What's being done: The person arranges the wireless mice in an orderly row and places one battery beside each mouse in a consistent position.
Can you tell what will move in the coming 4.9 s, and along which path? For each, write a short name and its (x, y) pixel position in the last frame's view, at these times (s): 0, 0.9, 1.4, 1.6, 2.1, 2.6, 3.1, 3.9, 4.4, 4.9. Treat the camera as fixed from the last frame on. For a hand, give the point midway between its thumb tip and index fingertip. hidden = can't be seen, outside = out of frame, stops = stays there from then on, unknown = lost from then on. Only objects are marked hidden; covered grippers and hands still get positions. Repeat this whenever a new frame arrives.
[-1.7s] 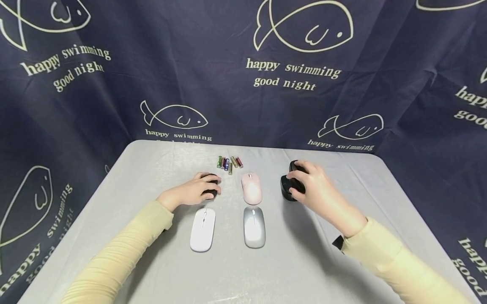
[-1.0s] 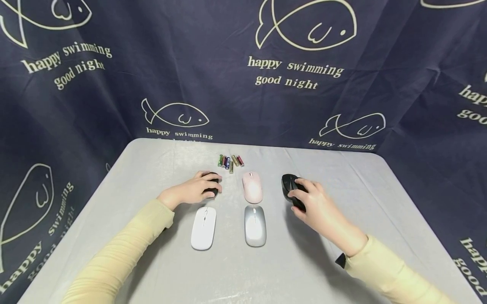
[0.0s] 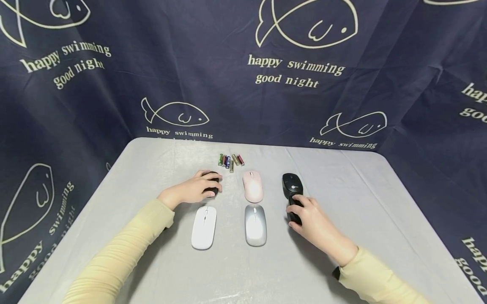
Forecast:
black wireless mouse: (298, 212) (297, 217) (297, 218) (297, 218) (296, 218) stops
right hand: (294, 218) (293, 224) (292, 225) (292, 225) (292, 225) (292, 225) (292, 220) (285, 199) (274, 188) (262, 178)

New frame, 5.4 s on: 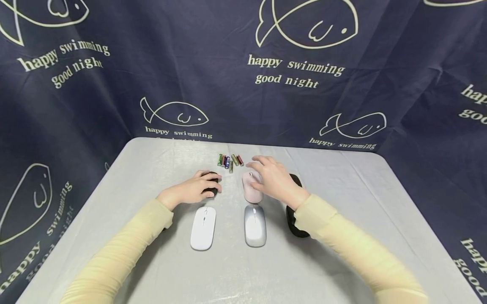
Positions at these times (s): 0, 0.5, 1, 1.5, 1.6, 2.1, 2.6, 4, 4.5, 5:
right hand: (253, 174) (245, 169) (241, 167) (239, 165) (239, 165) (237, 166) (235, 166) (234, 166) (236, 166) (239, 166)

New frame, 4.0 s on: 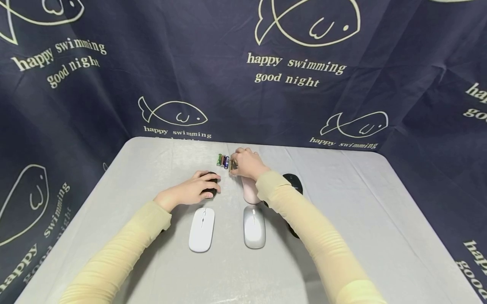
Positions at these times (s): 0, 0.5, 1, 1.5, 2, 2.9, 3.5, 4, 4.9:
gold battery: (231, 166) (232, 166) (234, 166) (232, 171) (231, 178) (227, 185) stops
right hand: (234, 166) (236, 166) (239, 166) (237, 170) (235, 177) (231, 187) (231, 186) (231, 187) (231, 180)

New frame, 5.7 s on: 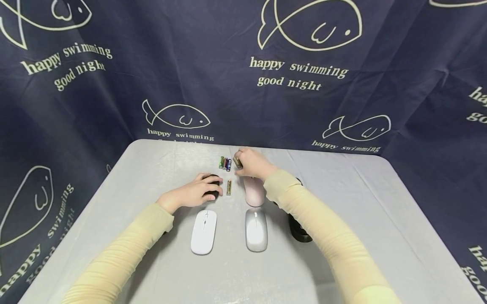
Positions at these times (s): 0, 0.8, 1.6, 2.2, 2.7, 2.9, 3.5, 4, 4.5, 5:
gold battery: (237, 162) (237, 162) (236, 162) (236, 162) (237, 161) (237, 160) (241, 157) (247, 154) (253, 155) (261, 159)
right hand: (240, 167) (240, 164) (240, 164) (239, 164) (240, 163) (239, 162) (244, 158) (249, 156) (257, 156) (265, 160)

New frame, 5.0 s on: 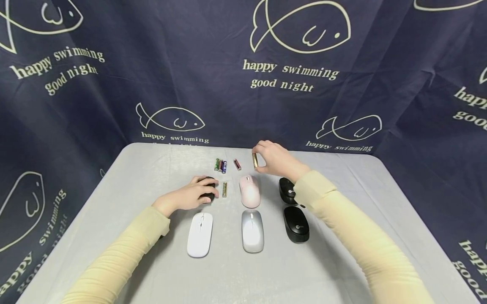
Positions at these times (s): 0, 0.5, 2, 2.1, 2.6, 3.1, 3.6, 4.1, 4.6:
gold battery: (255, 160) (264, 171) (267, 188) stops
right hand: (259, 161) (268, 172) (271, 189) (271, 190) (271, 191) (271, 192) (270, 191) (270, 184) (265, 175)

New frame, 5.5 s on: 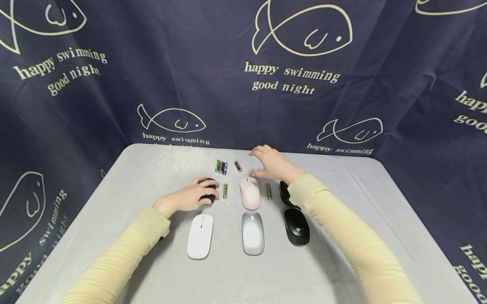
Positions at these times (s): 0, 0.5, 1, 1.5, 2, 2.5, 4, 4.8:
red and black battery: (238, 166) (238, 166) (238, 166) (238, 166) (238, 165) (238, 165) (244, 159) (255, 155)
right hand: (255, 164) (251, 160) (247, 159) (243, 164) (240, 165) (240, 166) (246, 161) (257, 157)

